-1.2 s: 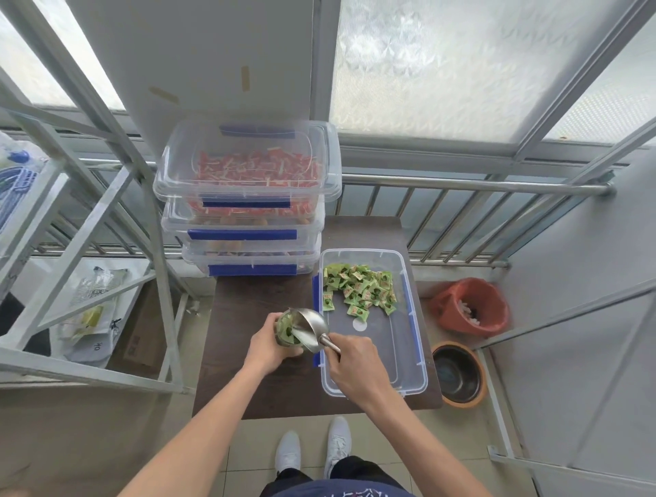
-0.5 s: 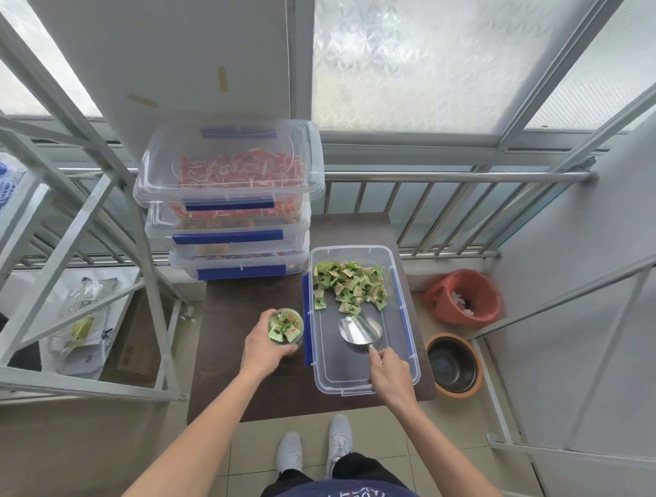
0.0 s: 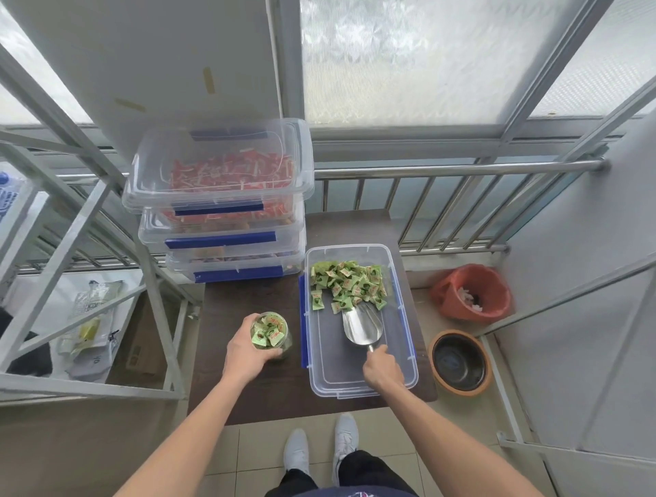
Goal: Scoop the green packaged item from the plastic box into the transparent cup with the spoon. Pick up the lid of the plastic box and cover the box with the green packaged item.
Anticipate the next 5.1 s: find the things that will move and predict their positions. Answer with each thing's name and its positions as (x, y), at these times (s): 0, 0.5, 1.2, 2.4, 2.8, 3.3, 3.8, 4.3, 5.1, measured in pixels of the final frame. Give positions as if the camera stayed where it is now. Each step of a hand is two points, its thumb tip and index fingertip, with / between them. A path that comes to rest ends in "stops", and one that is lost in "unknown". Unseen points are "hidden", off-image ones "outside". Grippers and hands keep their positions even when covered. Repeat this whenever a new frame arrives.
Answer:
transparent plastic cup: (271, 334) (249, 332) (244, 335) stops
clear plastic box lid: (221, 162) (221, 162) (228, 166) (298, 159) (369, 217) (391, 286) (364, 314) (364, 321) (358, 318)
left hand: (281, 353)/(262, 317) (261, 351)/(236, 319) (124, 195)/(118, 191) (196, 163)/(193, 154) (283, 168)/(294, 167) (339, 216)/(346, 204) (324, 251)/(325, 244) (332, 263)/(331, 245) (322, 295)/(291, 293)
right hand: (374, 357)/(381, 358) (383, 360)/(382, 359) (313, 190)/(319, 198) (359, 180)/(375, 189) (400, 270)/(405, 290) (371, 358)/(373, 366) (345, 368)/(355, 383) (341, 372)/(354, 397) (403, 313)/(411, 327)

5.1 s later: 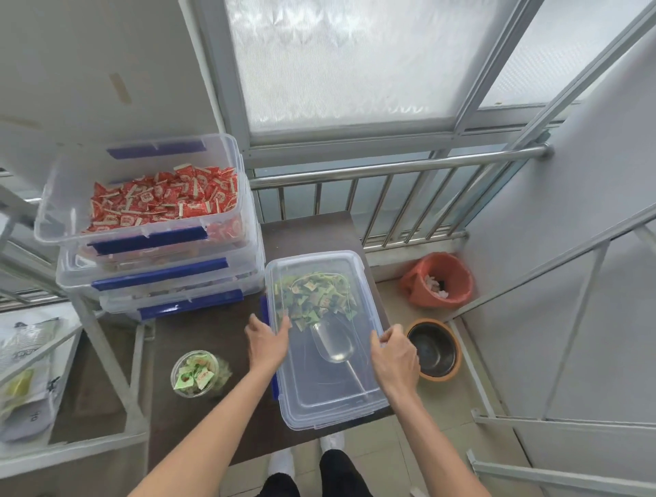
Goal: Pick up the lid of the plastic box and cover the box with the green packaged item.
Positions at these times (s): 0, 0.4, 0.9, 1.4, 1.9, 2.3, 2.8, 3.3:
left hand: (287, 318)/(253, 318) (288, 328)/(256, 338) (289, 335)/(272, 350) (287, 338)/(274, 351) (286, 340)/(256, 329) (283, 344)/(265, 351) (280, 347)/(275, 363) (275, 346)/(274, 359)
right hand: (374, 332)/(383, 345) (368, 323)/(377, 345) (370, 329)/(385, 338) (370, 334)/(378, 338) (374, 332)/(384, 338) (369, 344)/(380, 347) stops

